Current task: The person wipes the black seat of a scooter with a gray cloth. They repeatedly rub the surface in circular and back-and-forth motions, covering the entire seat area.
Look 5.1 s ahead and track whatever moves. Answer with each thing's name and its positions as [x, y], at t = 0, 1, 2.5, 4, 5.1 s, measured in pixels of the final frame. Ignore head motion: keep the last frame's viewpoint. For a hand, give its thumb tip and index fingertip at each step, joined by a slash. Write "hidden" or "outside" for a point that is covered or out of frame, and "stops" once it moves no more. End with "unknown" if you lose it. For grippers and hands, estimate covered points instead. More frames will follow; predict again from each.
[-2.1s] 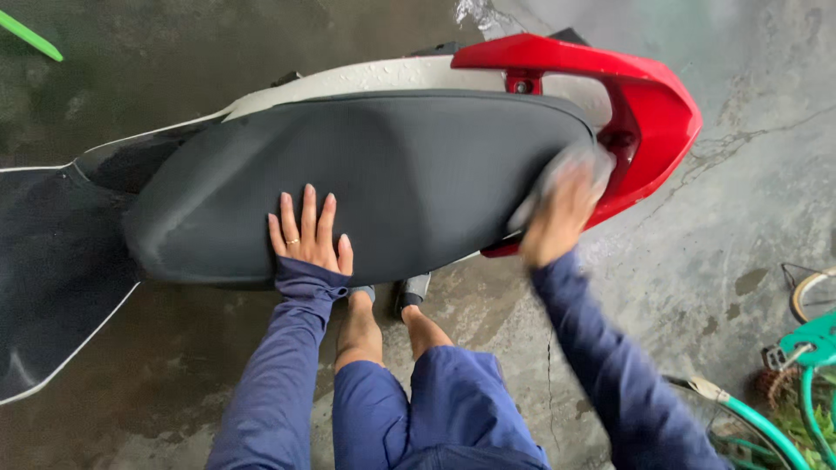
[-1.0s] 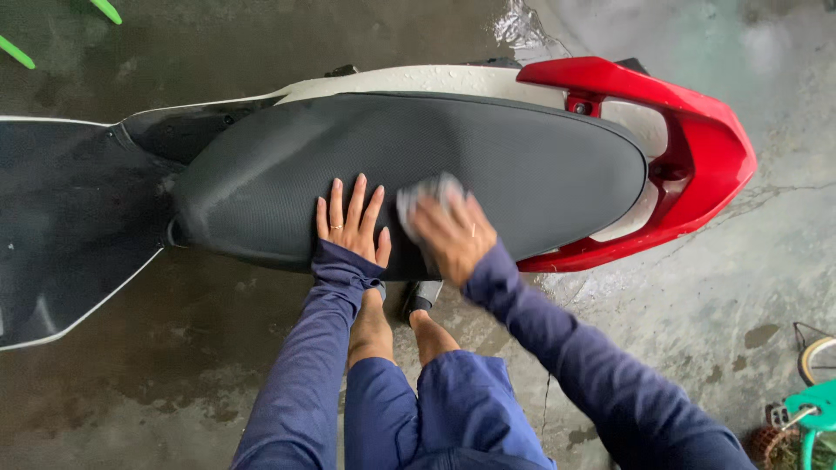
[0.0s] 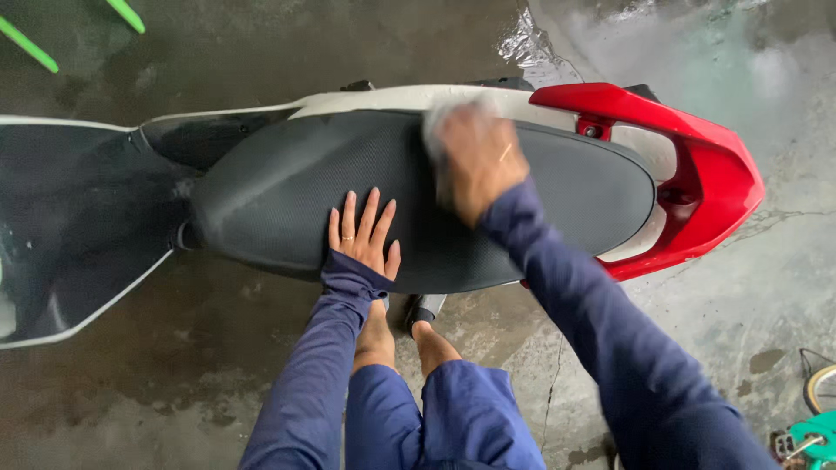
gray cloth: [461, 137] [512, 180] [610, 213] [436, 201] [409, 144]
left hand: [396, 242]/[396, 202] [395, 242]/[393, 201] [392, 241]/[390, 200] [480, 218]/[457, 179] [437, 156]/[440, 116]
right hand: [450, 160]/[440, 128] [486, 209]/[490, 161] [580, 216]/[603, 186] [497, 203]/[495, 163] [501, 209]/[497, 166]

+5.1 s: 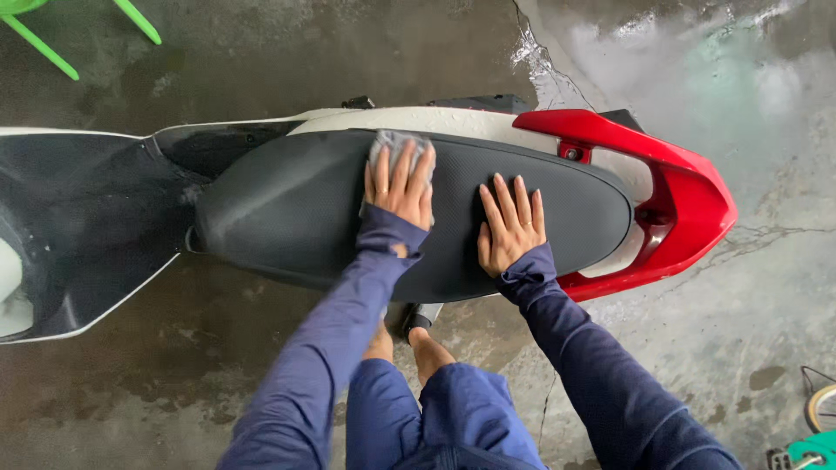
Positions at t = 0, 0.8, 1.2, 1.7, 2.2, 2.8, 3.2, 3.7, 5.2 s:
gray cloth: [400, 162] [348, 151] [349, 177] [275, 184] [292, 245] [349, 263] [322, 253] [427, 280] [418, 169]
left hand: [425, 174]/[428, 137] [380, 159]/[378, 133] [368, 185]/[368, 156] [311, 191]/[300, 159] [303, 254]/[304, 234] [356, 255]/[354, 247] [364, 261]/[356, 238] [445, 288]/[449, 262] [441, 184]/[437, 145]

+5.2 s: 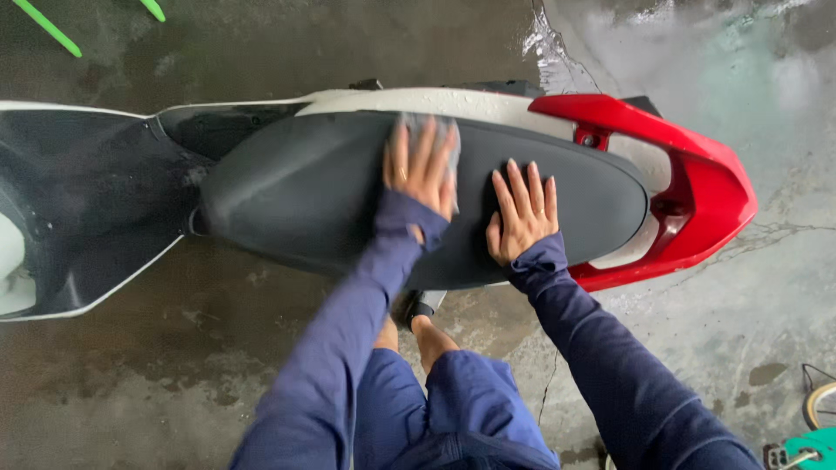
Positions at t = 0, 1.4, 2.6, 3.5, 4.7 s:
gray cloth: [426, 153] [331, 142] [224, 200] [314, 240] [448, 197]
left hand: [449, 170]/[446, 128] [355, 154]/[345, 121] [265, 200]/[250, 172] [355, 250]/[345, 228] [470, 213]/[478, 183]

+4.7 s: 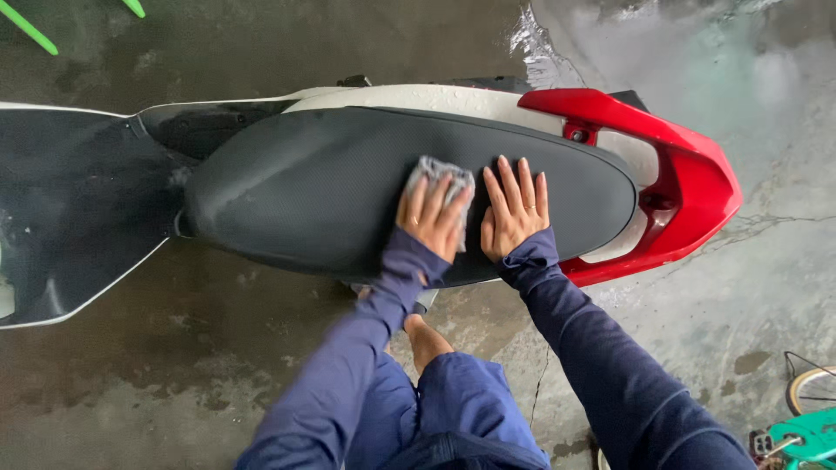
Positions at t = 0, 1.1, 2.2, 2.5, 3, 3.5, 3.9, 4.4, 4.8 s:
gray cloth: [439, 195] [382, 111] [380, 155] [375, 155] [344, 153] [294, 152] [317, 182] [220, 222] [331, 246]
left hand: [462, 210]/[469, 179] [409, 125]/[404, 90] [408, 164]/[398, 120] [400, 167]/[395, 124] [371, 161]/[358, 125] [327, 152]/[312, 115] [324, 187]/[315, 146] [243, 215]/[214, 192] [336, 238]/[329, 214]

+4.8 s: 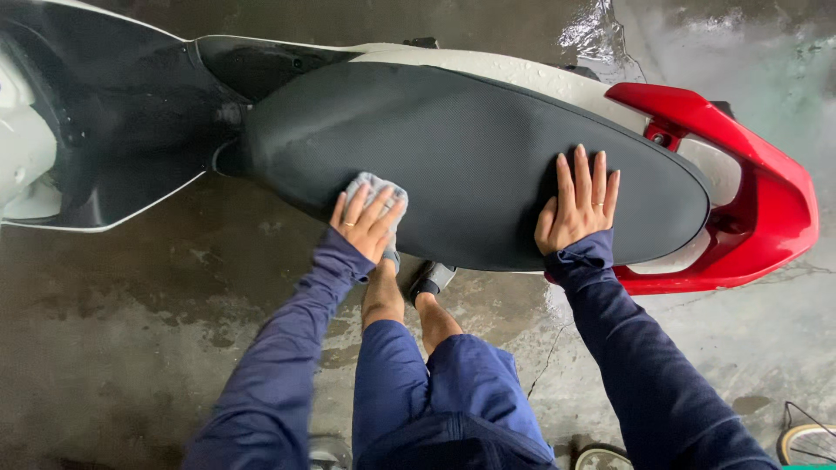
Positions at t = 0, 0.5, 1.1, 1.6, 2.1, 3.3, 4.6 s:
gray cloth: [374, 208] [407, 223] [470, 187] [513, 137] [484, 83] [436, 89] [389, 117]
left hand: [381, 201]/[378, 175] [420, 227]/[425, 202] [494, 211]/[498, 174] [531, 153]/[543, 108] [506, 87]/[511, 54] [460, 108]/[461, 62] [405, 132]/[402, 94]

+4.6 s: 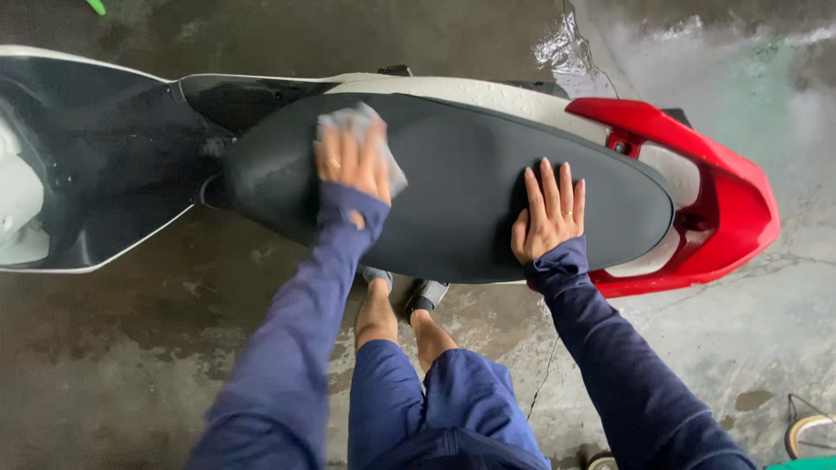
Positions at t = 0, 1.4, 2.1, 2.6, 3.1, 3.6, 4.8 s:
gray cloth: [361, 145] [295, 212] [430, 236] [473, 233] [448, 105] [456, 135] [441, 146]
left hand: [378, 157]/[371, 123] [340, 222]/[323, 192] [444, 229]/[441, 209] [496, 252]/[503, 222] [472, 128]/[475, 84] [471, 150]/[479, 109] [460, 165]/[470, 127]

